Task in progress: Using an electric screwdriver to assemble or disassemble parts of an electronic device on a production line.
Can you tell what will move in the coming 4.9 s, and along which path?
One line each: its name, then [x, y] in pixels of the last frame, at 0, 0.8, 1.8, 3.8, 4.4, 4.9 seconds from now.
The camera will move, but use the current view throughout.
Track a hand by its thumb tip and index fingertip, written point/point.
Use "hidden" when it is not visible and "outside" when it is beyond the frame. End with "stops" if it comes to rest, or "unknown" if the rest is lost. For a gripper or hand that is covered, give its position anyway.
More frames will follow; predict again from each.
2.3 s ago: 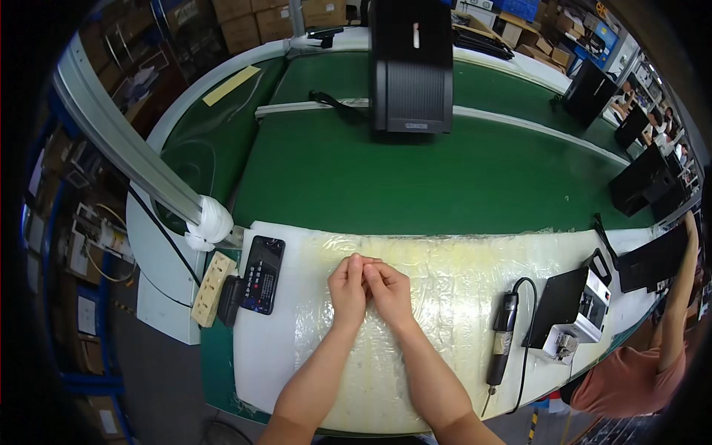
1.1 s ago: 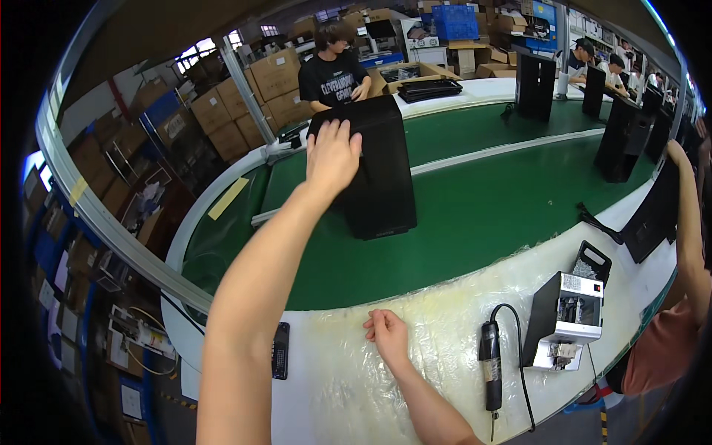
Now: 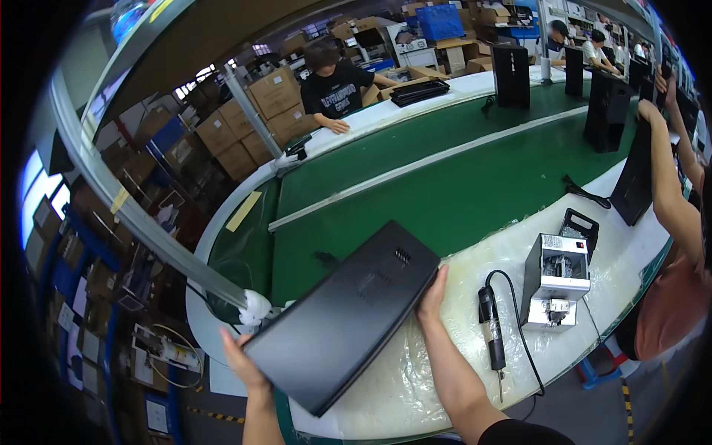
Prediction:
black appliance with vents and power cord: [343, 315] [373, 392] [384, 397] [386, 396] [377, 394] [377, 401]
black corded electric screwdriver: [492, 329] [494, 314] [603, 295] [587, 291] [591, 305] [264, 375]
left hand: [217, 333]/[250, 340] [260, 367]/[271, 391] [423, 353]/[418, 325] [422, 344]/[419, 323] [330, 394]/[327, 365] [338, 398]/[336, 368]
right hand: [447, 267]/[429, 254] [488, 324]/[503, 309] [606, 281]/[624, 273] [600, 267]/[615, 247] [603, 282]/[617, 268] [212, 393]/[240, 269]

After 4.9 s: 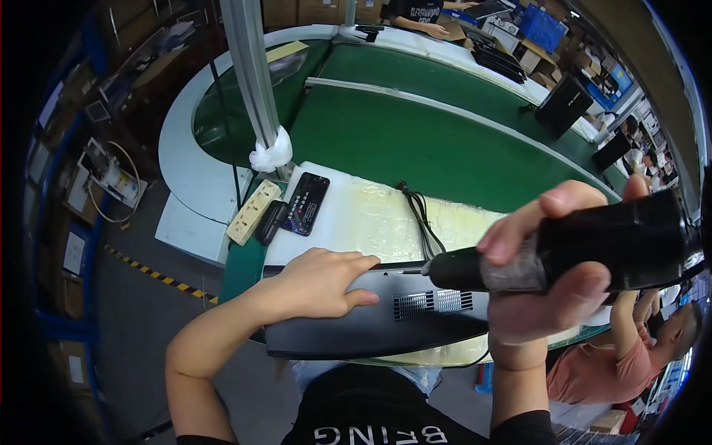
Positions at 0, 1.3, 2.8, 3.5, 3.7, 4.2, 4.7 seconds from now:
black appliance with vents and power cord: [384, 314] [386, 313] [513, 289] [513, 288] [513, 287] [516, 282] [450, 255]
black corded electric screwdriver: [551, 256] [592, 262] [707, 213] [682, 178] [696, 186] [695, 199] [609, 305]
left hand: [373, 300]/[374, 262] [354, 282]/[352, 256] [579, 264]/[560, 220] [575, 262]/[557, 223] [576, 262]/[557, 222] [570, 259]/[554, 216] [388, 199]/[393, 200]
right hand: [608, 275]/[628, 155] [638, 275]/[662, 184] unknown

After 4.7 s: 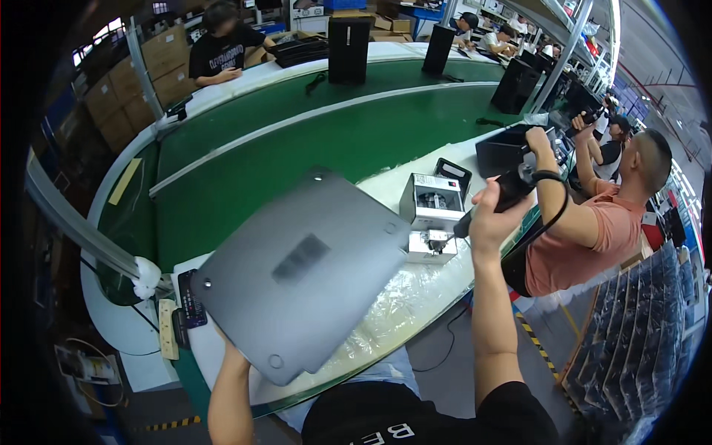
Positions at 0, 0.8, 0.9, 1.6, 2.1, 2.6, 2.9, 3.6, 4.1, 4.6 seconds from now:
black appliance with vents and power cord: [300, 273] [315, 250] [315, 249] [320, 264] [319, 269] [319, 256] [311, 250] [311, 258] [299, 243] [292, 256]
black corded electric screwdriver: [497, 200] [479, 210] [464, 203] [284, 135] [277, 135] [313, 109] [483, 203] [462, 223] [239, 245] [207, 248]
left hand: [212, 272]/[228, 263] [300, 208]/[294, 197] [299, 222]/[295, 210] [301, 250]/[290, 231] [300, 250]/[289, 235] [298, 256]/[289, 231] [268, 347]/[257, 329] [291, 318]/[265, 301] stops
right hand: [494, 182]/[508, 180] [516, 179]/[517, 143] [503, 167]/[507, 128] [266, 112]/[291, 89] [254, 122]/[270, 105] [290, 93]/[311, 82] [491, 179]/[503, 176] [485, 183]/[492, 149] [213, 238]/[262, 122] [180, 266]/[223, 153]

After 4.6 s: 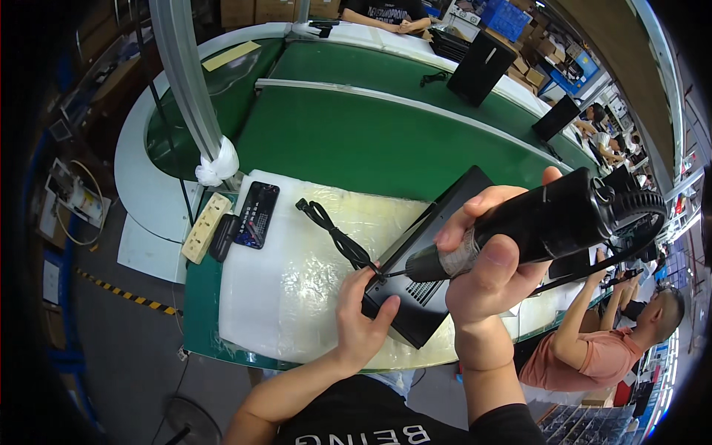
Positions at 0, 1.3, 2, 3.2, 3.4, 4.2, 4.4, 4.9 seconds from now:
black appliance with vents and power cord: [425, 245] [443, 252] [440, 245] [415, 299] [437, 257] [431, 202] [449, 174] [455, 99]
black corded electric screwdriver: [501, 234] [561, 301] [519, 274] [469, 247] [573, 288] [449, 318] stops
left hand: [396, 299]/[376, 271] [374, 300]/[358, 263] [389, 299]/[375, 271] [396, 300]/[377, 270] [364, 312]/[347, 290] [392, 251]/[386, 239] [413, 186]/[413, 189] [437, 66]/[433, 109]
right hand: [508, 248]/[547, 158] [571, 290]/[581, 293] [571, 299]/[593, 195] [458, 276]/[513, 164] [631, 319]/[641, 222] [466, 304]/[450, 287] [462, 301]/[446, 285] [454, 299]/[441, 284]

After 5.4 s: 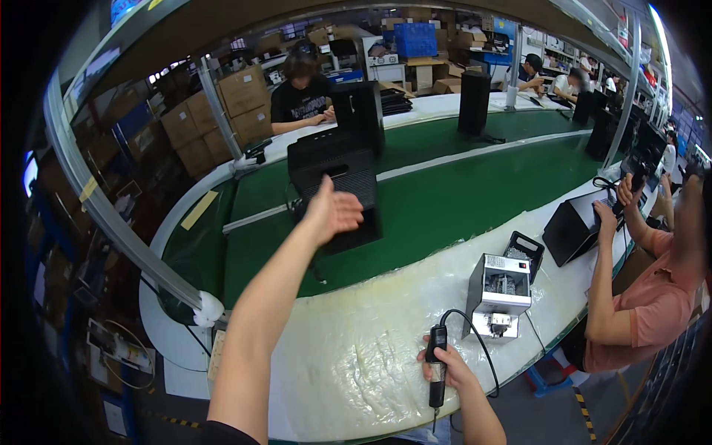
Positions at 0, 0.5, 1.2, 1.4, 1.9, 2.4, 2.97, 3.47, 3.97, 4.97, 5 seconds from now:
black corded electric screwdriver: [437, 366] [442, 366] [443, 332] stops
left hand: [326, 176]/[355, 201] [346, 325]/[354, 333] [351, 322]/[358, 330] [349, 323]/[355, 329] [334, 323]/[342, 326] [328, 315]/[339, 322] [338, 314]/[345, 321] [329, 314]/[338, 318] stops
right hand: [437, 350]/[425, 339] [443, 348]/[431, 338] [405, 322]/[411, 304] [363, 317]/[366, 309] [340, 310]/[339, 309] [337, 309]/[336, 307] [347, 310]/[345, 312] [331, 313]/[326, 307] stops

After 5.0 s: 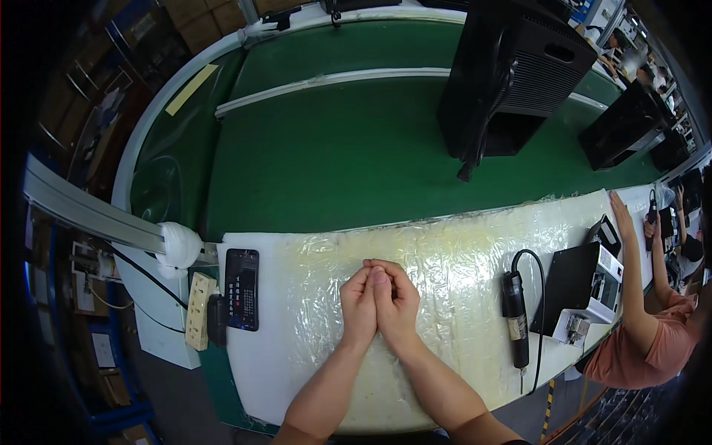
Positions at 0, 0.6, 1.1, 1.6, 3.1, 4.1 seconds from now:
left hand: [373, 270]/[386, 276] [373, 270]/[386, 277] [373, 268]/[387, 273] [375, 270]/[388, 275] [376, 268]/[388, 277] [377, 299]/[393, 302]
right hand: [376, 273]/[371, 263] [377, 273]/[372, 263] [387, 270]/[371, 265] [387, 271]/[371, 266] [389, 269]/[372, 266] [381, 299]/[396, 300]

